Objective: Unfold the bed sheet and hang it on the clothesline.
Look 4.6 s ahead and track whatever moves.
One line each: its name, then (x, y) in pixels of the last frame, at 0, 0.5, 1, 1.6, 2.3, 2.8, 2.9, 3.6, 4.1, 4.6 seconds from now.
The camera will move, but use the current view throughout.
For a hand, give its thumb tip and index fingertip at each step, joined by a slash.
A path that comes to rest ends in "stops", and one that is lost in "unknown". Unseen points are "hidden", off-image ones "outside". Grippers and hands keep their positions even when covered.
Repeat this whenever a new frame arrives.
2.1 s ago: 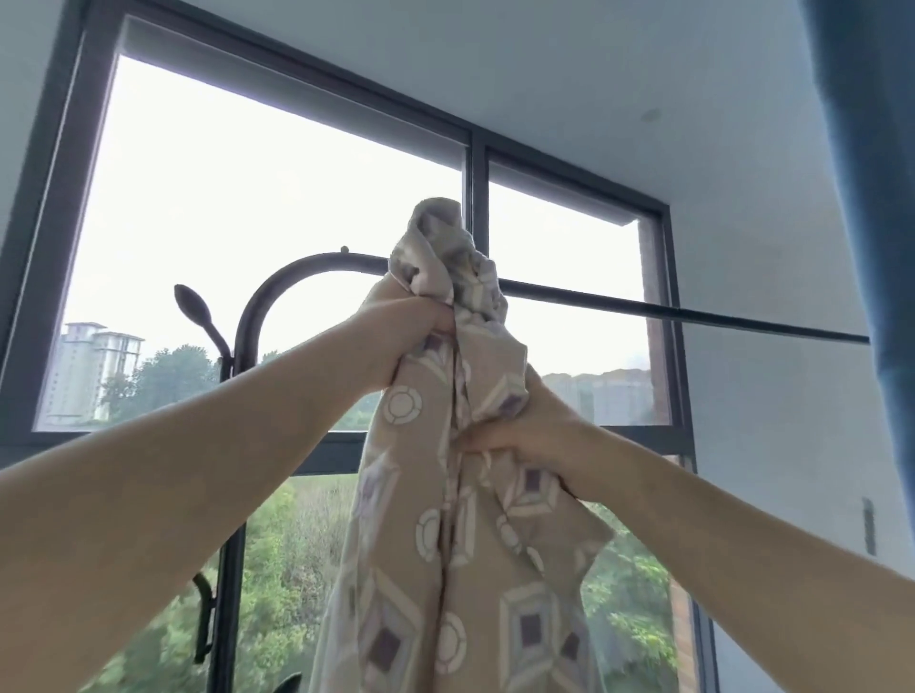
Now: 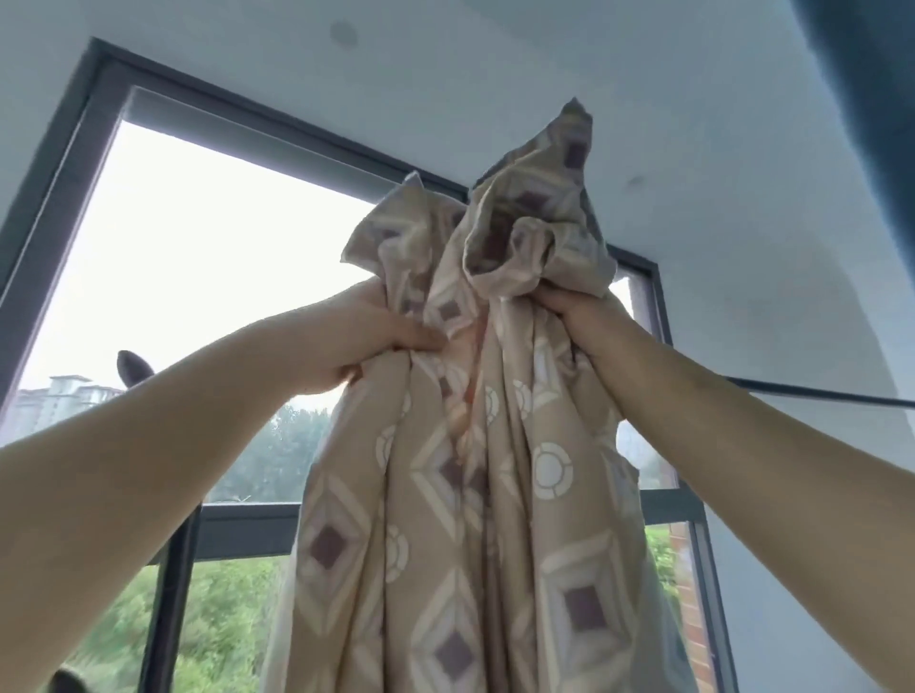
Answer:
beige diamond-patterned bed sheet: (479, 457) (448, 474) (425, 486) (450, 494) (445, 496) (436, 495) (436, 500) (448, 553) (448, 597) (456, 674)

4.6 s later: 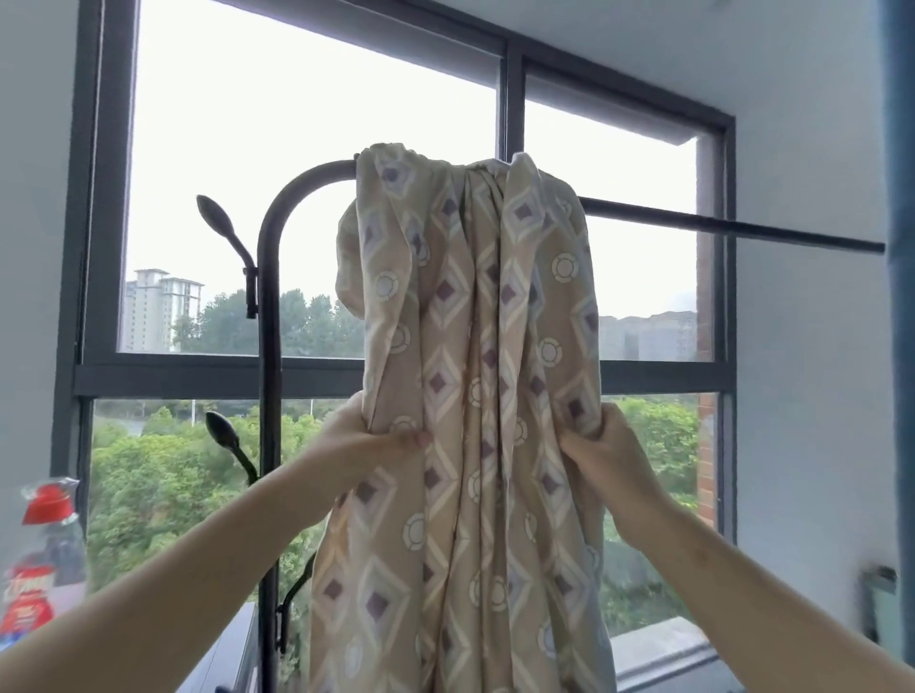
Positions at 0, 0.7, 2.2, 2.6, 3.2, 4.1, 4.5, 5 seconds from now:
beige diamond-patterned bed sheet: (469, 429) (472, 433) hidden (447, 334) (461, 376) (461, 397) (468, 323) (446, 305)
left hand: (435, 442)/(418, 420) (445, 465)/(445, 455) unknown
right hand: (541, 419)/(564, 418) (513, 502)/(511, 477) unknown

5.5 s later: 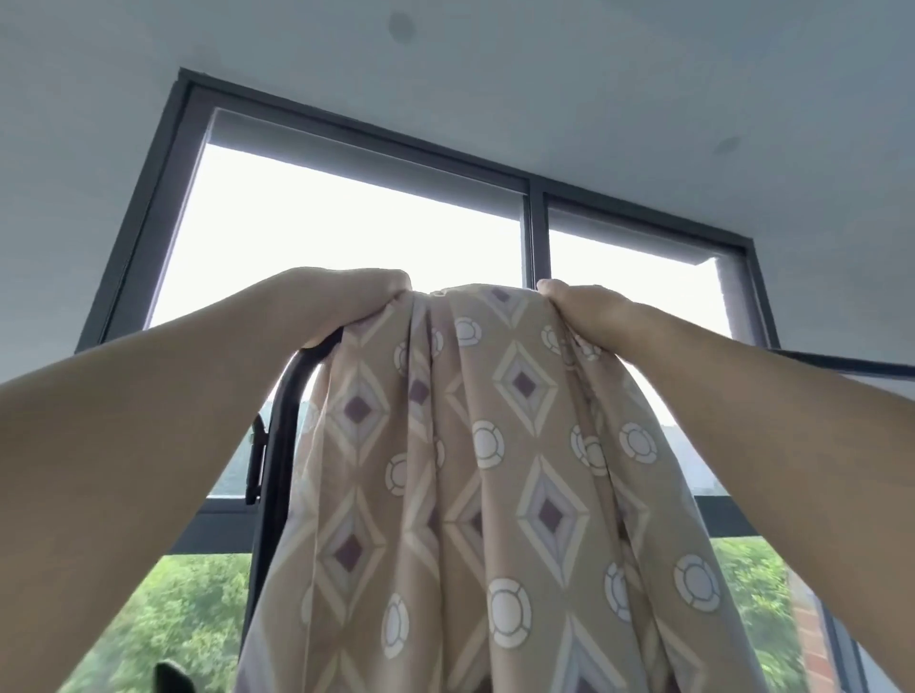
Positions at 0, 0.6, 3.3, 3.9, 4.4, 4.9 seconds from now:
beige diamond-patterned bed sheet: (493, 507) (506, 640) (514, 519) (522, 604) (498, 492) (501, 490)
left hand: (408, 285)/(400, 320) (422, 397)/(389, 346) (432, 292)/(418, 332) (473, 375)/(416, 372) (428, 253)/(413, 278) (372, 290)/(361, 303)
right hand: (536, 279)/(537, 319) (564, 432)/(561, 425) (593, 308)/(597, 324) (578, 407)/(591, 412) (571, 249)/(593, 247) (581, 281)/(601, 283)

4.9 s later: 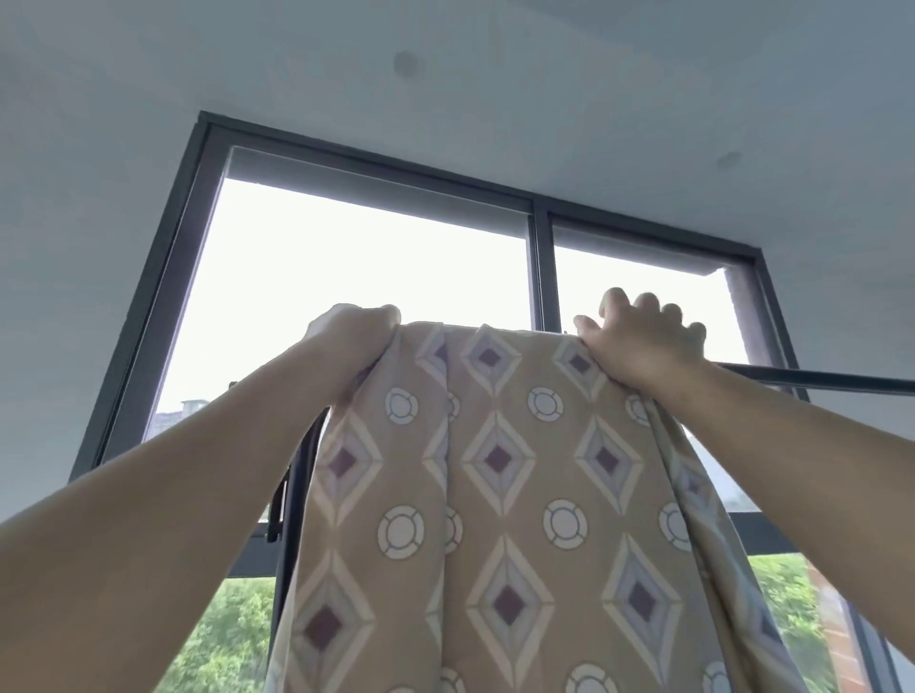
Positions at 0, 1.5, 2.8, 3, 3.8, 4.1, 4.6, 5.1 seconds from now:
beige diamond-patterned bed sheet: (508, 514) (463, 541) (412, 545) (398, 550) (323, 551) (342, 555) (416, 535) (435, 540)
left hand: (382, 326)/(371, 340) (329, 310)/(308, 352) (197, 369)/(152, 397) (174, 376)/(173, 394) (42, 331)/(39, 300) (8, 348)/(49, 333) (339, 343)/(359, 357) (368, 335)/(352, 365)
right hand: (579, 310)/(599, 310) (450, 314)/(466, 332) (307, 313)/(317, 322) (281, 346)/(319, 371) (289, 332)/(327, 372) (295, 336)/(318, 324) (410, 319)/(418, 309) (465, 319)/(459, 326)

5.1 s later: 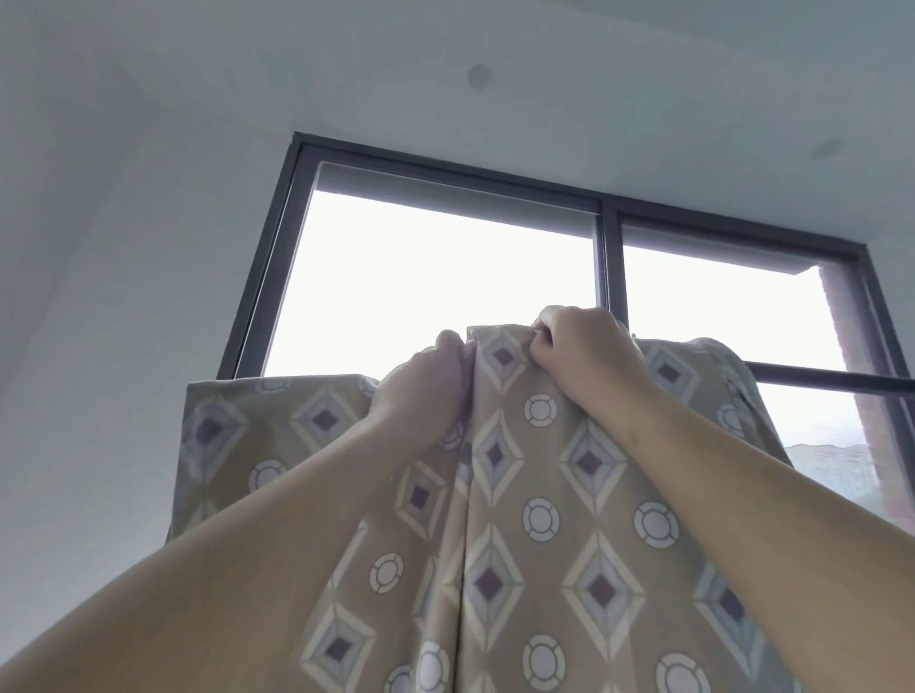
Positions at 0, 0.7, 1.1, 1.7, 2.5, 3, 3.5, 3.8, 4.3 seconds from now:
beige diamond-patterned bed sheet: (522, 522) (542, 524) (544, 521) (580, 526) (598, 538) (680, 525) (686, 525) (690, 518) (742, 522)
left hand: (465, 340)/(450, 365) (481, 332)/(459, 359) (517, 311)/(483, 340) (497, 305)/(477, 345) (583, 324)/(545, 348) (699, 323)/(664, 361) (701, 323)/(662, 366) (694, 334)/(669, 357) (782, 331)/(746, 351)
right hand: (550, 327)/(543, 332) (601, 340)/(597, 348) (633, 340)/(631, 343) (792, 352)/(792, 364) (706, 338)/(695, 360) (777, 342)/(739, 341) (856, 356)/(824, 354) (911, 377)/outside outside

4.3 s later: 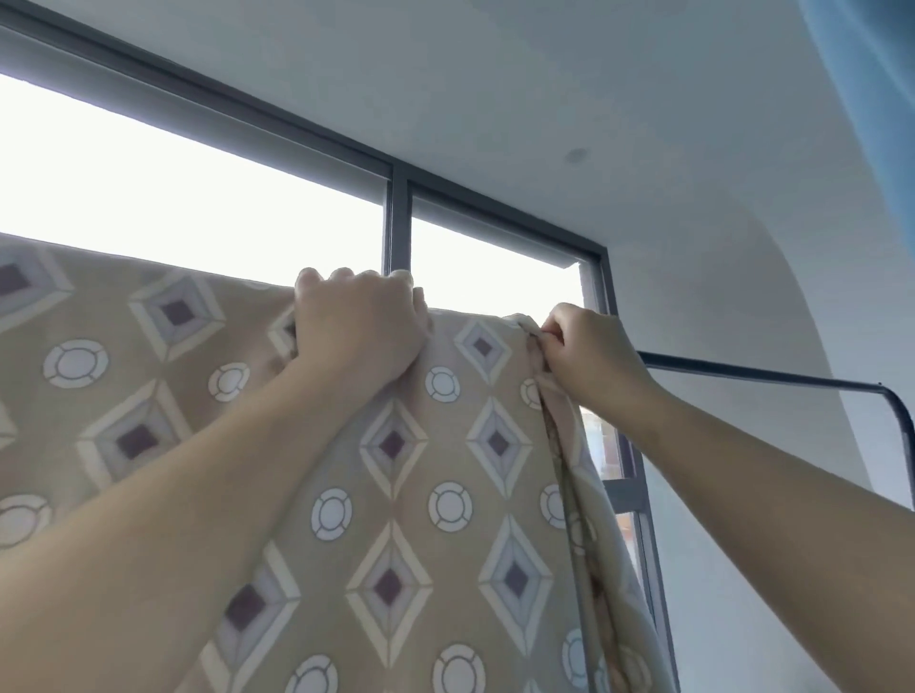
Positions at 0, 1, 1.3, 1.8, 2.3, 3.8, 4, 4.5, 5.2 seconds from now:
beige diamond-patterned bed sheet: (365, 493) (413, 484) (429, 481) (440, 488) (437, 487) (373, 490) (367, 494) (398, 493) (410, 483)
left hand: (412, 272)/(393, 297) (459, 285)/(422, 321) (430, 273)/(400, 310) (472, 289)/(443, 303) (467, 282)/(438, 306) (286, 292)/(303, 305) (282, 296)/(304, 297) (289, 296)/(302, 301) (301, 287)/(311, 285)
right hand: (542, 319)/(547, 341) (556, 309)/(555, 314) (628, 303)/(620, 304) (514, 328)/(514, 345) (569, 313)/(553, 322) (519, 325)/(497, 333) (518, 324)/(505, 334) (525, 333)/(514, 327) (581, 336)/(575, 338)

